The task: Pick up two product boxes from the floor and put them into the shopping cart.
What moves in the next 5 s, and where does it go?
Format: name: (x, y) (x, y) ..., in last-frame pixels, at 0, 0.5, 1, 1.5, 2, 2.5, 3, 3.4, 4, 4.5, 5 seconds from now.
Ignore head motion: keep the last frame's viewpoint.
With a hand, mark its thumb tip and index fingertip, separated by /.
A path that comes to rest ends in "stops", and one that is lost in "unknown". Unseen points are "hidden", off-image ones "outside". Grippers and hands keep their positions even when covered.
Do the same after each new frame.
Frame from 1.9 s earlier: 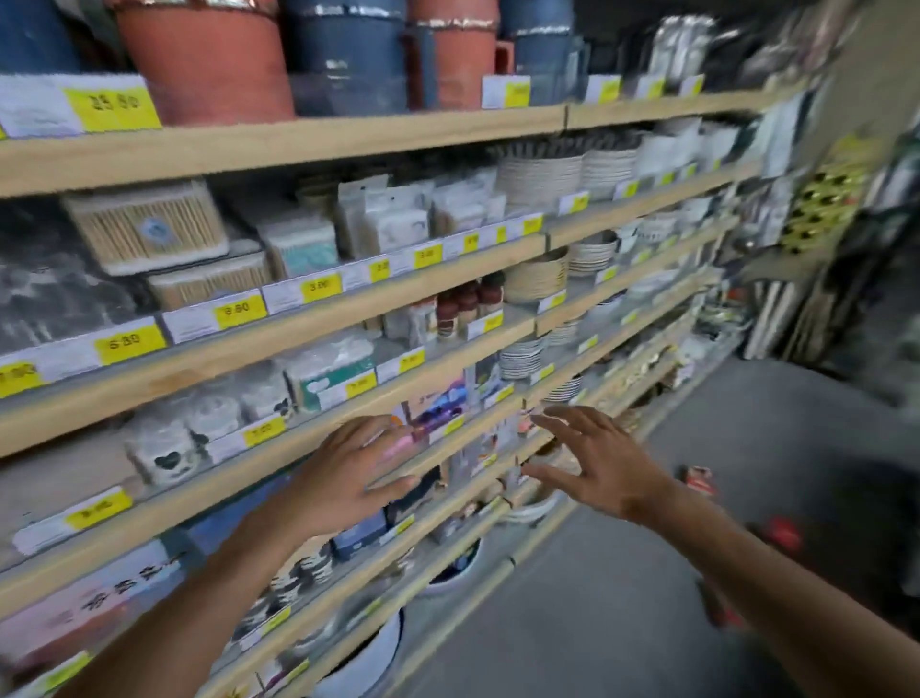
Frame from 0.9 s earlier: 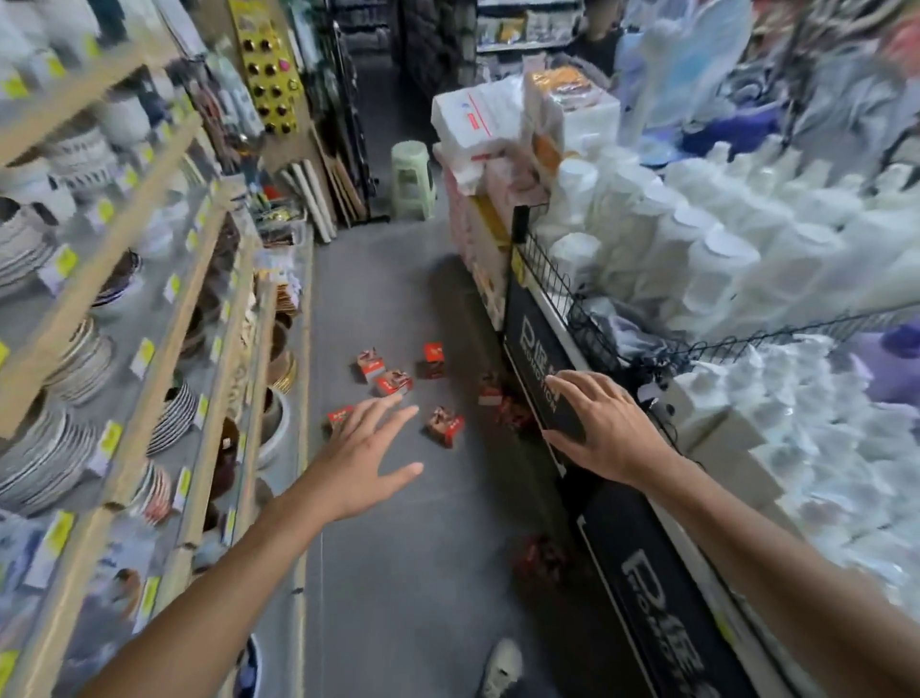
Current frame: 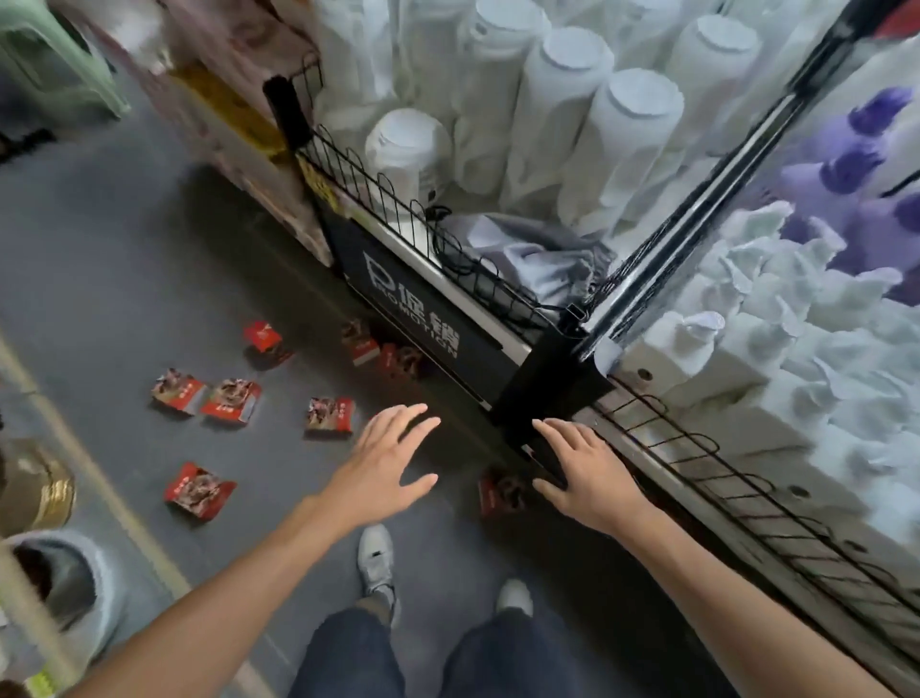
red snack box with white bottom: (500, 492) (500, 492) (500, 492) (486, 499) (419, 444) (382, 410) (382, 405) (369, 390) (331, 304) (398, 255) (700, 283)
red snack box with white bottom: (329, 416) (329, 416) (329, 416) (329, 416) (329, 416) (329, 416) (335, 421) (322, 419) (232, 319) (249, 253) (515, 229)
left hand: (436, 472)/(436, 418) (430, 460)/(431, 430) (425, 474)/(422, 453) (402, 488)/(403, 467) (349, 463)/(347, 442) (331, 456)/(323, 422) (342, 428)/(337, 394) (323, 434)/(312, 394) (223, 344)/(177, 277) (236, 306)/(174, 193) (523, 320)/(448, 146)
right hand: (530, 483)/(535, 419) (494, 496)/(496, 450) (493, 540)/(490, 486) (484, 529)/(485, 484) (418, 461)/(425, 422) (380, 433)/(384, 384) (384, 427)/(381, 383) (372, 413)/(370, 365) (322, 340)/(345, 263) (386, 312)/(438, 199) (682, 362)/(796, 224)

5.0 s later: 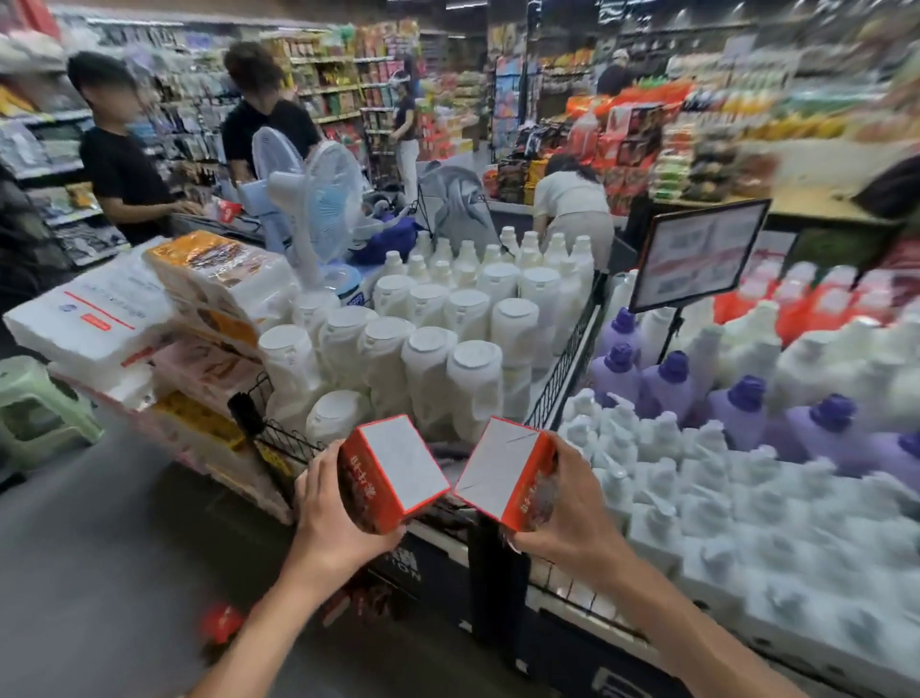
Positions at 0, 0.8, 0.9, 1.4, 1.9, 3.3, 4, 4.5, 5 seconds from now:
red snack box with white bottom: (507, 474) outside outside hidden hidden hidden hidden hidden hidden
red snack box with white bottom: (392, 472) (746, 500) (819, 540) outside hidden hidden hidden hidden hidden
left hand: (397, 532)/(338, 443) (741, 568)/(725, 454) (798, 611)/(794, 487) outside unknown
right hand: (501, 529)/(526, 434) (873, 671)/outside outside unknown

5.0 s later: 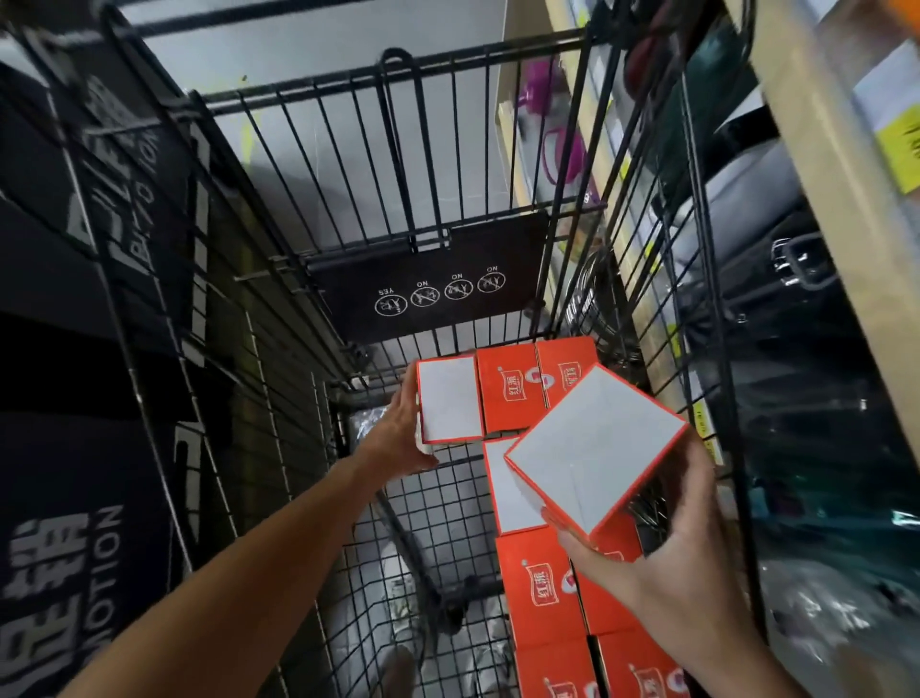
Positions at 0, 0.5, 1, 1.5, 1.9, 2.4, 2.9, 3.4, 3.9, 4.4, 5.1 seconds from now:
red snack box with white bottom: (598, 450) (572, 419) (592, 441) (603, 347) (622, 355) (619, 377) (619, 377) (619, 377) hidden hidden hidden
left hand: (437, 466)/(425, 346) (495, 498)/(541, 302) (539, 506)/(584, 336) (597, 408)/(572, 276) (620, 432)/(582, 287) (565, 658)/(651, 27) unknown
right hand: (562, 561)/(652, 423) (548, 532)/(640, 375) (573, 545)/(687, 361) (645, 562)/(797, 386) (652, 573)/(804, 404) unknown

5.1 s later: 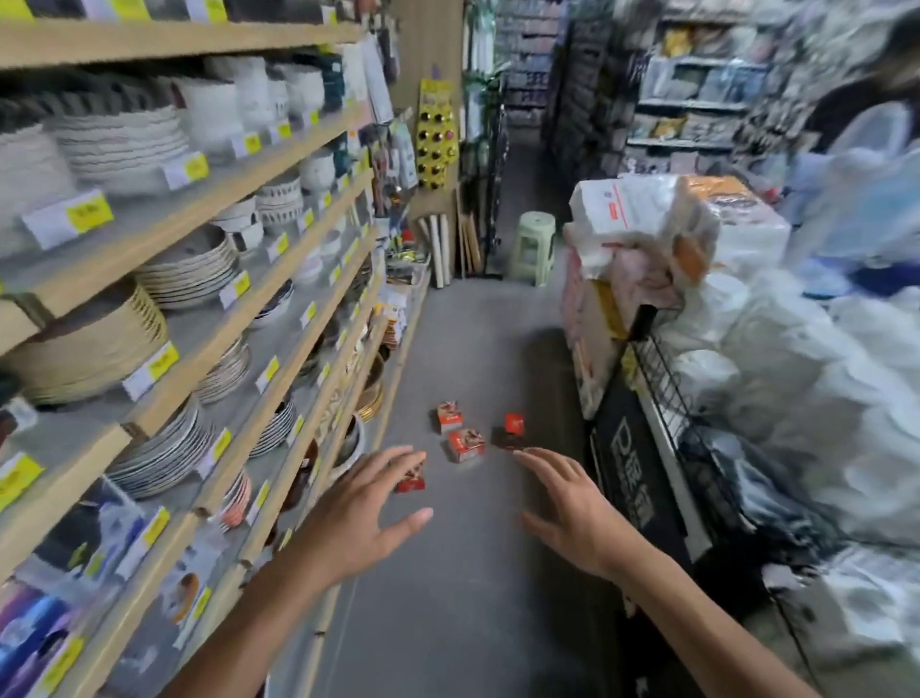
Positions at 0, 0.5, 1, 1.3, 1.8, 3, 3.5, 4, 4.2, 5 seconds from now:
left hand: (427, 510)/(425, 451) (530, 420)/(533, 382) (578, 349)/(584, 324) (569, 332)/(580, 317) (554, 369)/(567, 363) (557, 488)/(587, 473) unknown
right hand: (510, 511)/(515, 456) (594, 436)/(608, 399) (626, 369)/(640, 346) (619, 354)/(639, 338) (589, 400)/(611, 393) (580, 528)/(603, 507) unknown

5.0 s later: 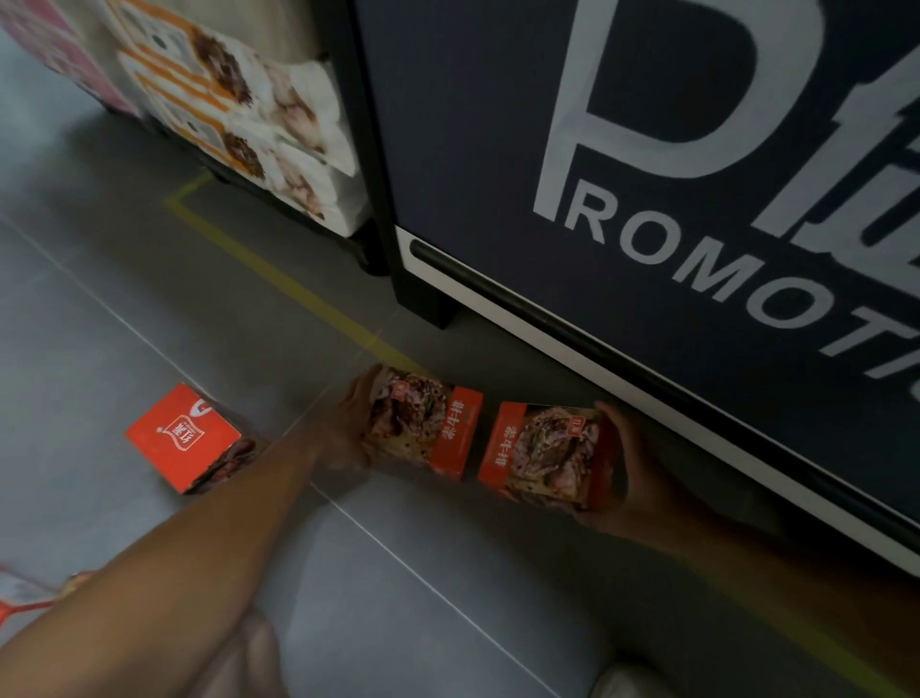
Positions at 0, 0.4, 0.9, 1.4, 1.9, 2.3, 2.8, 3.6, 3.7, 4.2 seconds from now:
red snack box with food picture: (423, 420) (429, 423) (439, 419) (429, 424) (381, 418) (54, 385) hidden hidden hidden hidden
red snack box with food picture: (548, 456) (533, 450) (544, 452) (541, 452) (532, 449) (583, 421) hidden hidden hidden hidden
left hand: (370, 466)/(378, 359) (427, 436)/(413, 398) (416, 426)/(391, 385) (429, 429)/(406, 417) (399, 426)/(349, 413) (99, 402)/outside unknown
right hand: (571, 525)/(594, 404) (534, 510)/(569, 395) (526, 475)/(597, 406) (526, 433)/(565, 432) (507, 437)/(544, 422) (530, 365)/(689, 268) unknown

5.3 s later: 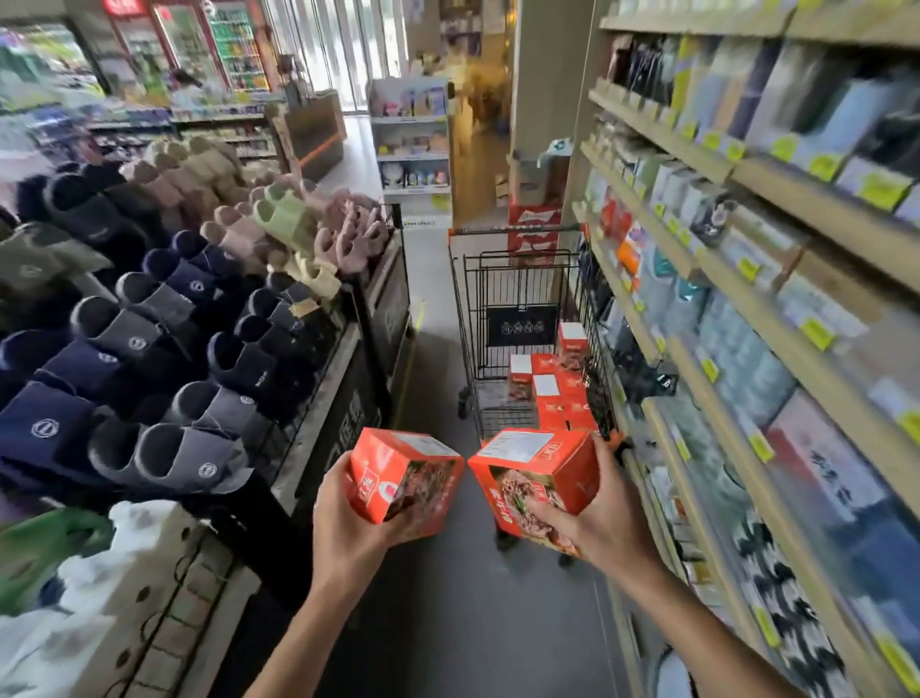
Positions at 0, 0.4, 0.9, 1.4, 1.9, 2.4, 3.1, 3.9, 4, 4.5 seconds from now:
red snack box with food picture: (405, 482) (464, 375) (462, 306) (511, 303) (513, 341) (515, 368) (524, 375) stops
red snack box with food picture: (536, 485) (560, 383) (537, 322) (579, 314) (585, 331) (574, 356) (571, 355) (572, 351) (571, 346) (560, 301)
left hand: (427, 516)/(370, 452) (479, 393)/(432, 357) (470, 317)/(444, 290) (520, 308)/(494, 294) (522, 345)/(499, 336) (527, 370)/(503, 370) (522, 369)/(513, 370) (518, 336)/(515, 329) (517, 329)/(514, 322) (535, 268)/(537, 259)
right hand: (525, 505)/(572, 428) (551, 397)/(584, 354) (529, 332)/(565, 302) (570, 316)/(601, 300) (575, 331)/(602, 317) (564, 351)/(591, 343) (560, 349)/(588, 344) (552, 349)/(592, 342) (550, 345)/(591, 337) (560, 289)/(579, 279)

